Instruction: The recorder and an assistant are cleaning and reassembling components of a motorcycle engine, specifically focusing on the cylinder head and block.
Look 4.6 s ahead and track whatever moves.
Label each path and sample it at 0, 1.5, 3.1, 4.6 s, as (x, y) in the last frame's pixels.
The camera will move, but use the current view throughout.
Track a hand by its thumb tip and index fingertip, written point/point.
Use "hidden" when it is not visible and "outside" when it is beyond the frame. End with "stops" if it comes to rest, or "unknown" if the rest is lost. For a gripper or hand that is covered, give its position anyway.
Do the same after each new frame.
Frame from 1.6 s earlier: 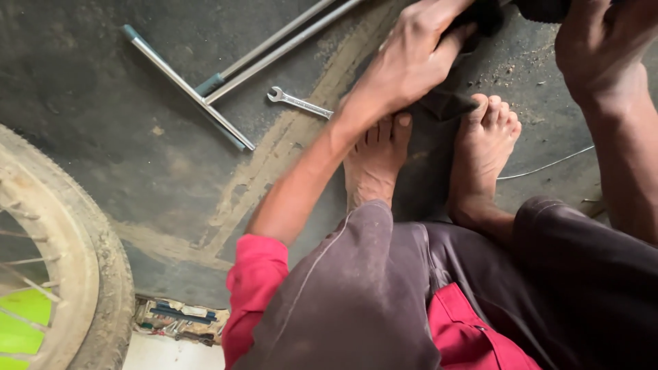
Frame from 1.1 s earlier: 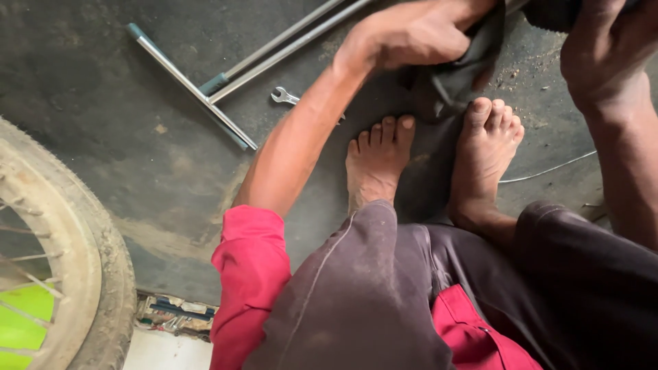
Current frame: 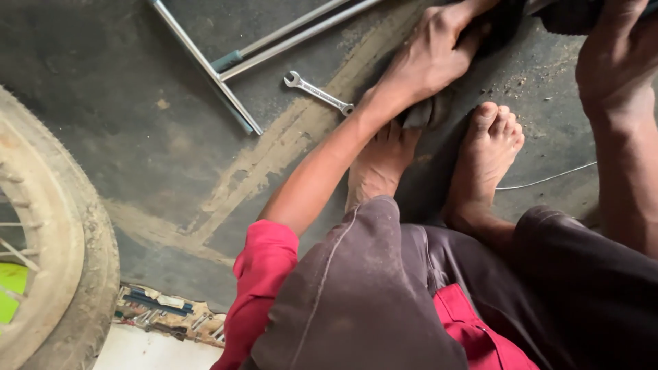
finned metal engine cylinder block: (565, 14) (569, 11) (546, 15) outside
dark cleaning rag: (458, 67) (476, 50) (460, 67) (511, 77)
left hand: (481, 27)/outside (489, 48)/outside (457, 49)/outside (455, 52)/(461, 37)
right hand: (622, 3)/outside (621, 14)/outside (583, 22)/outside outside

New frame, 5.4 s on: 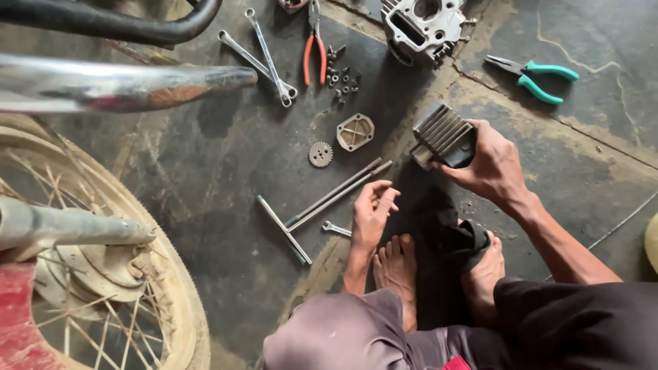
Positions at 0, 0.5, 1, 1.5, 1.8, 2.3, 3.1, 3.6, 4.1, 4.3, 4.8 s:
finned metal engine cylinder block: (443, 138) (433, 197) (415, 242) (396, 243) (357, 254) (316, 183) (276, 118) (206, 117) outside outside outside
left hand: (397, 195)/(393, 185) (369, 204)/(367, 182) (362, 249)/(391, 187) (362, 296)/(384, 195) outside/(349, 227) outside/(247, 282) (339, 190)/(248, 123) (231, 118)/(146, 120) outside outside outside
right hand: (439, 163)/(467, 120) (449, 203)/(448, 179) (445, 215)/(420, 222) (421, 222)/(401, 226) (385, 220)/(361, 235) (351, 147)/(320, 167) (313, 106)/(291, 127) (351, 50)/(344, 68) outside outside outside

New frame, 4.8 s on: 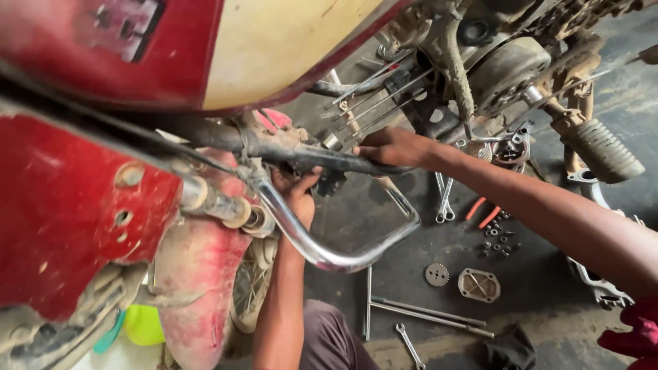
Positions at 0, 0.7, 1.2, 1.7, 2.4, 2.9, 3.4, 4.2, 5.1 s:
finned metal engine cylinder block: (323, 162) (321, 147) (322, 146) (320, 142) (320, 141) (323, 142) (323, 144) (319, 144) (326, 141)
left hand: (317, 176)/(302, 151) (316, 175)/(295, 152) (316, 175)/(299, 156) (317, 176)/(295, 153) (316, 176)/(300, 161) (319, 176)/(292, 151) (321, 178)/(299, 157) (310, 177)/(297, 166) (289, 146)/(297, 132)
right hand: (355, 149)/(364, 160) (350, 151)/(352, 160) (357, 155)/(360, 149) (361, 155)/(359, 150) (363, 157)/(360, 151) (365, 157)/(360, 152) stops

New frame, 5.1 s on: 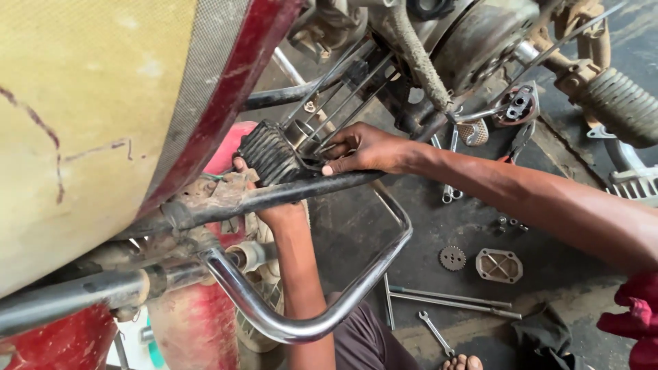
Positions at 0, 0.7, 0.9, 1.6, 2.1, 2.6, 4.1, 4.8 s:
finned metal engine cylinder block: (278, 156) (279, 153) (282, 154) (284, 149) (291, 144) (293, 152) (312, 136) (316, 136)
left hand: (238, 170)/(245, 152) (241, 153)/(248, 129) (243, 155)/(247, 127) (249, 168)/(254, 152) (269, 171)/(270, 149) (262, 160)/(275, 146) (279, 142)/(299, 138) (286, 136)/(304, 132)
right hand: (327, 174)/(321, 156) (331, 170)/(325, 150) (332, 169)/(326, 147) (347, 121)/(344, 123) (368, 96)/(356, 103) (373, 97)/(355, 102) (362, 102)/(352, 107) (365, 98)/(356, 91)

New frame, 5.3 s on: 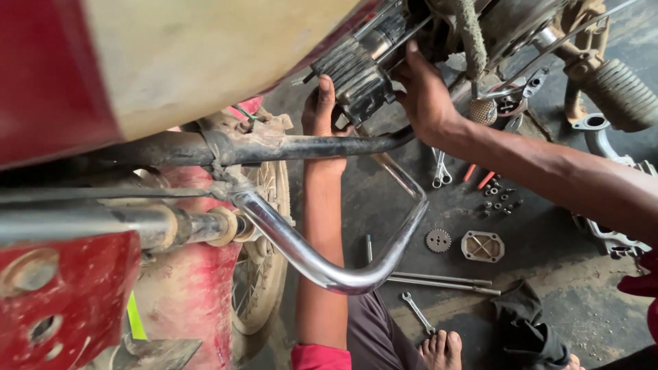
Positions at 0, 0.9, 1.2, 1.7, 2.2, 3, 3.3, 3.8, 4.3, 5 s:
finned metal engine cylinder block: (354, 78) (343, 91) (340, 93) (340, 91) (338, 94) (341, 91) (340, 87) (342, 90) (345, 103) (342, 88)
left hand: (321, 79)/(337, 83) (312, 95)/(328, 92) (309, 94)/(334, 96) (309, 93)/(329, 100) (310, 90)/(325, 93) (310, 91)/(322, 94) (310, 89)/(327, 92) (313, 91)/(328, 95) (312, 95)/(315, 84) (312, 97)/(324, 85)
right hand: (413, 49)/(391, 58) (396, 87)/(412, 53) (393, 90)/(395, 63) (396, 93)/(392, 63) (393, 89)/(398, 55) (394, 86)/(387, 30) (398, 86)/(390, 28) (400, 77)/(394, 25) (401, 71)/(392, 37) (400, 66)/(393, 28)

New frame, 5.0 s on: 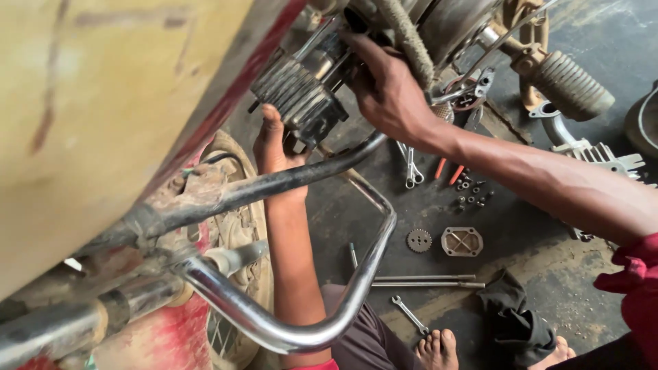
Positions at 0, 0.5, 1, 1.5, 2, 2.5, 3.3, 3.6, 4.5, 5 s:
finned metal engine cylinder block: (299, 101) (295, 96) (299, 111) (301, 120) (301, 114) (298, 113) (287, 94) (283, 90) stops
left hand: (267, 117)/(281, 99) (264, 115)/(285, 98) (265, 109)/(266, 103) (255, 127)/(257, 113) (259, 114)/(265, 109) (264, 109)/(267, 107) (259, 99)/(271, 89) (256, 97)/(272, 85) (255, 101)/(270, 88) (256, 103)/(268, 83)
right hand: (355, 73)/(342, 34) (359, 72)/(342, 29) (348, 77)/(341, 23) (341, 81)/(328, 30) (347, 85)/(315, 26) (347, 75)/(349, 7) (348, 70)/(345, 16) (348, 68)/(341, 21) (347, 60)/(339, 17) (345, 61)/(335, 23)

